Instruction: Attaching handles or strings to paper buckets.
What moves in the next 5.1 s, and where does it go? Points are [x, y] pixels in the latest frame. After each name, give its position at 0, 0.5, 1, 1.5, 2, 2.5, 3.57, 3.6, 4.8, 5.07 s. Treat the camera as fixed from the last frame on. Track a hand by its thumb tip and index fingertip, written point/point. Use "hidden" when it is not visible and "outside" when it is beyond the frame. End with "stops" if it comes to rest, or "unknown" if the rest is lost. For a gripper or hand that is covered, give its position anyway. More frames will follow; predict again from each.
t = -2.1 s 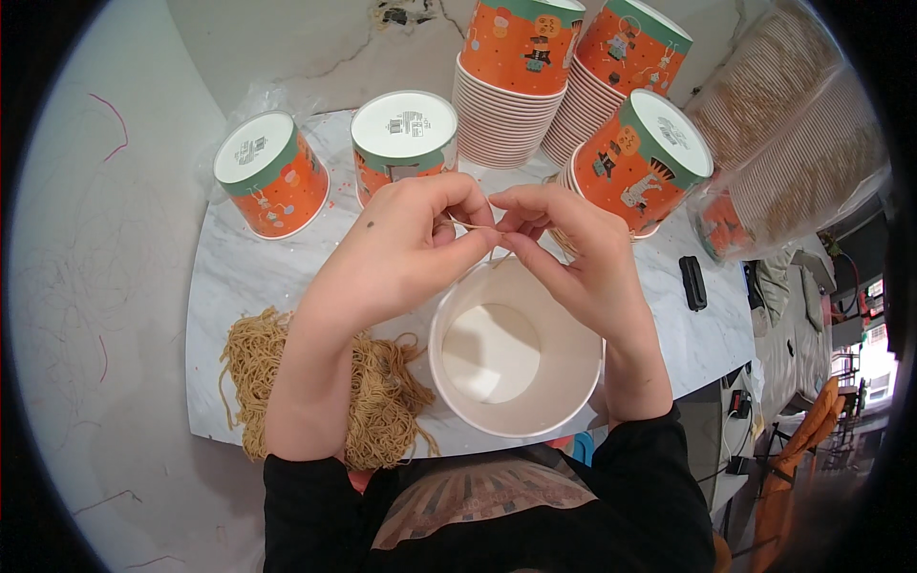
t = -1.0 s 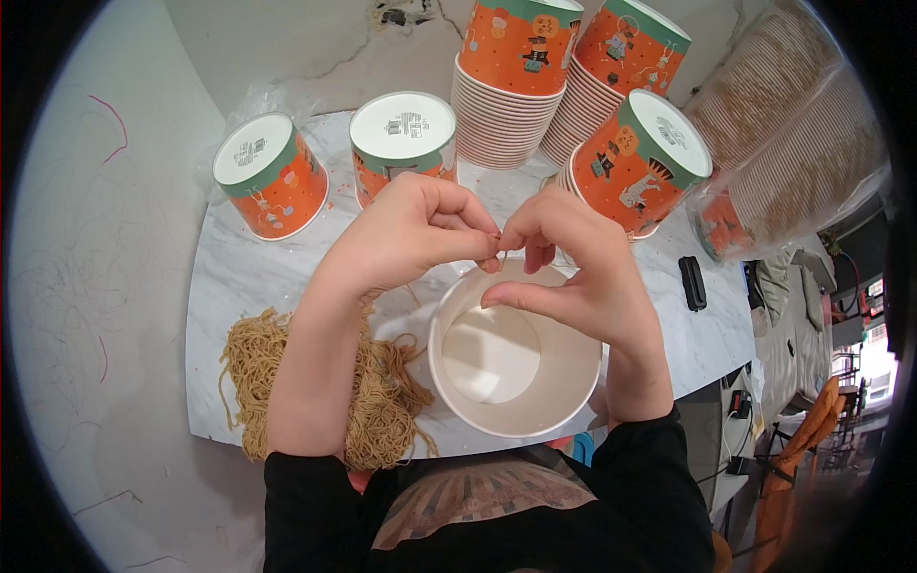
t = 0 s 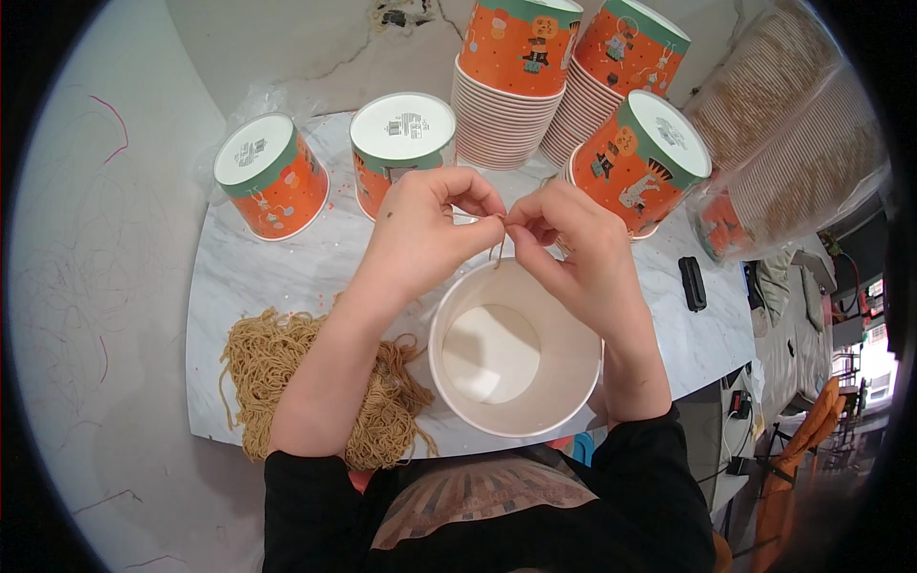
orange paper bucket with white interior: [516, 347] [506, 313] [510, 316] [510, 312] [508, 310] [507, 309] [499, 312] stops
piece of tan twine: [502, 233] [508, 210] [514, 211] [511, 202] [505, 202] [500, 205] [488, 214] [487, 216] [470, 212] [471, 214]
left hand: [494, 223]/[493, 216] [504, 200]/[501, 188] [510, 207]/[506, 191] [507, 200]/[502, 181] [503, 201]/[490, 189] [479, 213]/[484, 208] [480, 207]/[481, 213] [477, 206]/[477, 211] [455, 176]/[447, 184] [463, 182]/[453, 185]
right hand: [516, 237]/[523, 224] [523, 215]/[527, 203] [524, 207]/[529, 198] [521, 206]/[527, 201] [514, 210]/[521, 202] [513, 202]/[513, 203] [489, 233]/[500, 218] [490, 232]/[501, 218] [493, 241]/[496, 233] [495, 245]/[495, 236]

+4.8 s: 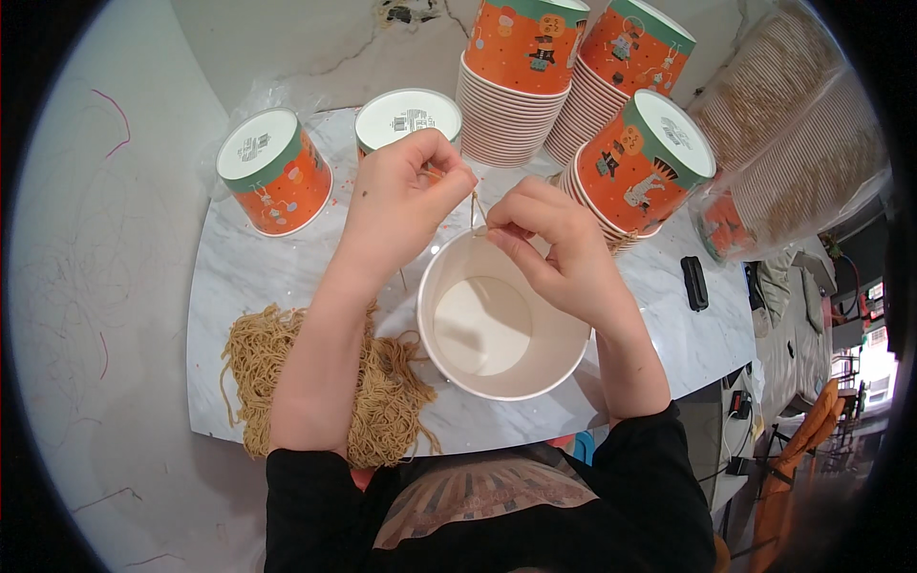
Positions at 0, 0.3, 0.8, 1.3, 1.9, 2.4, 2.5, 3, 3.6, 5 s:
orange paper bucket with white interior: [502, 317] [502, 317] [503, 315] [506, 311] [501, 310] [507, 309] [507, 308] [510, 318] [514, 365] [502, 409]
piece of tan twine: [477, 209] [478, 212] [480, 211] [457, 208] [453, 205] [454, 200] [455, 201] [420, 187] [426, 236] [447, 311]
left hand: [462, 173]/[454, 182] [470, 179]/[460, 182] [475, 182]/[463, 186] [441, 188]/[436, 196] [419, 173]/[420, 177] [423, 174]/[423, 157] [423, 174]/[418, 156] [358, 151]/[345, 141] [374, 196]/[368, 181] [460, 288]/[466, 264]
right hand: [500, 239]/[503, 230] [501, 243]/[502, 234] [502, 250]/[505, 238] [484, 217]/[485, 196] [438, 184]/[440, 186] [455, 193]/[455, 192] [459, 197]/[460, 195] [490, 228]/[492, 229] [481, 275]/[483, 280] [546, 164]/[526, 177]

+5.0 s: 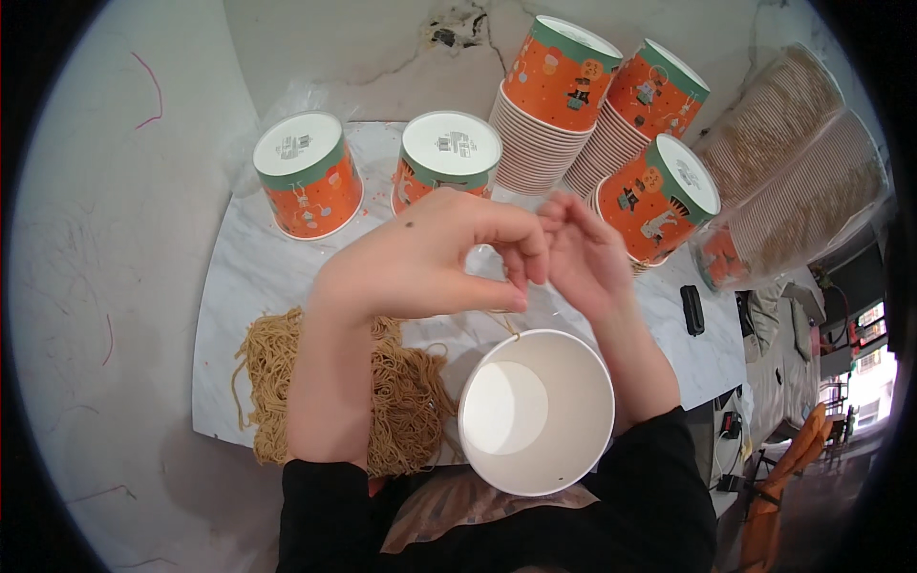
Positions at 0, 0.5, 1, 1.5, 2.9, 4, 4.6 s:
orange paper bucket with white interior: [536, 411] [536, 411] [536, 411] [536, 411] [555, 292] [541, 269] [548, 275]
piece of tan twine: [502, 318] [568, 315] [598, 304] [592, 307] [614, 260] [581, 264] [577, 264]
left hand: [514, 298]/[521, 277] [531, 288]/[557, 241] [589, 315]/[599, 295] [573, 294]/[568, 292] [536, 306]/[565, 261] [549, 296]/[570, 241] [552, 293]/[565, 241]
right hand: [580, 196]/[565, 206] [637, 275]/[627, 298] [609, 304]/[592, 330] [594, 311]/[586, 295] [624, 273]/[624, 265] [599, 277]/[610, 268] [599, 286]/[610, 273]

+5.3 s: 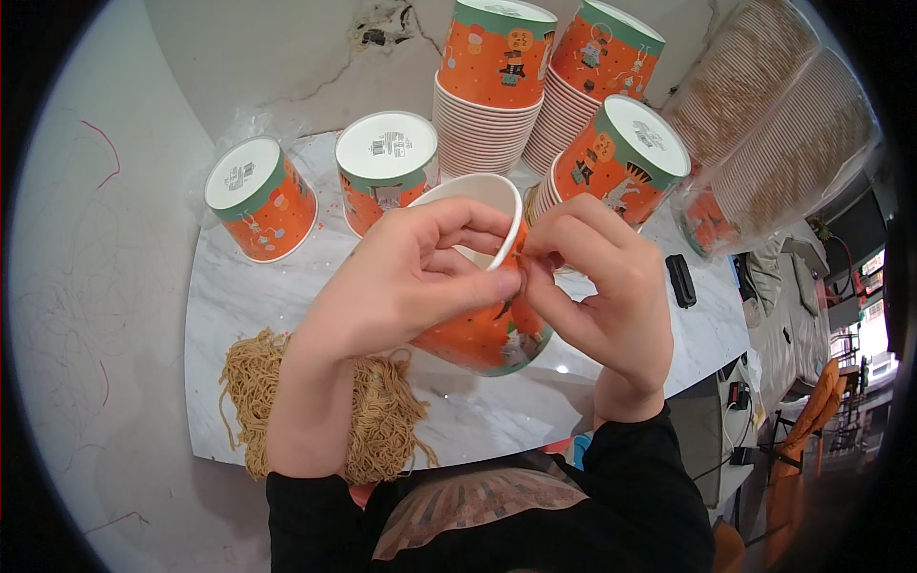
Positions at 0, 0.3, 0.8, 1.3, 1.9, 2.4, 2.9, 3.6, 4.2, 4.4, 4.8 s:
orange paper bucket with white interior: [480, 279] [479, 278] [496, 269] [505, 327] [498, 328] [508, 325] [512, 304] [498, 343] [494, 353] [486, 343] [480, 344]
piece of tan twine: [519, 258] [522, 240] [501, 244] [479, 230] [457, 242] [451, 236] [442, 216] [418, 373] [438, 371] [434, 365] [434, 353]
left hand: [498, 286]/[510, 231] [495, 246]/[511, 227] [461, 245]/[465, 235] [450, 237]/[448, 231] [444, 226]/[442, 227] [450, 217]/[445, 214] [403, 209]/[400, 180] [407, 298]/[401, 263] [420, 264]/[411, 248] [418, 262]/[412, 247] [424, 256]/[422, 239]
right hand: [537, 270]/[541, 253] [534, 258]/[543, 242] [533, 252]/[539, 234] [518, 234]/[504, 225] [481, 258]/[482, 240] [482, 241]/[480, 228] [494, 214]/[498, 207] [464, 258]/[466, 250] [447, 247]/[445, 242] [446, 238]/[442, 232] [451, 248]/[460, 222]

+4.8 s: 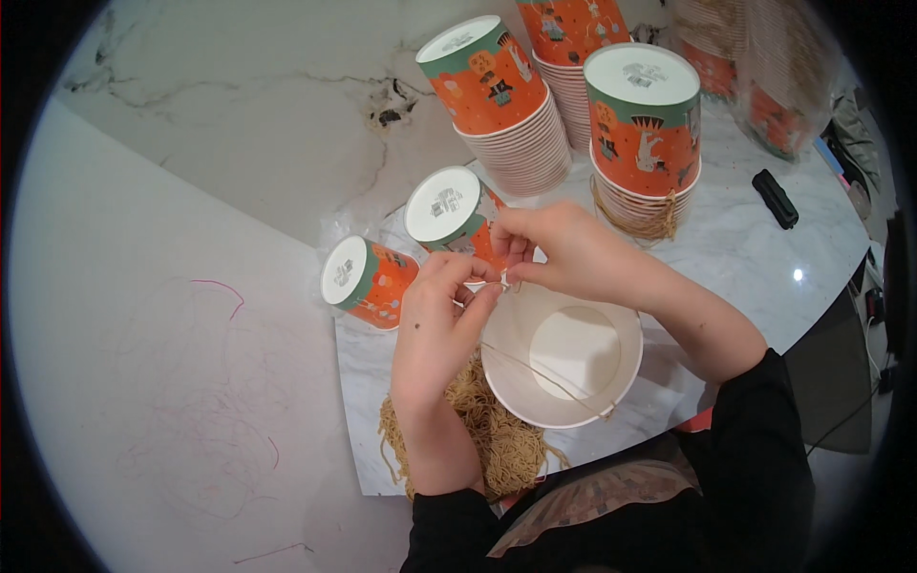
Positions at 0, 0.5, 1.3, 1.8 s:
right hand: [516, 274]/[513, 251] [512, 282]/[503, 257] [512, 289]/[513, 275] [514, 275]/[516, 266]

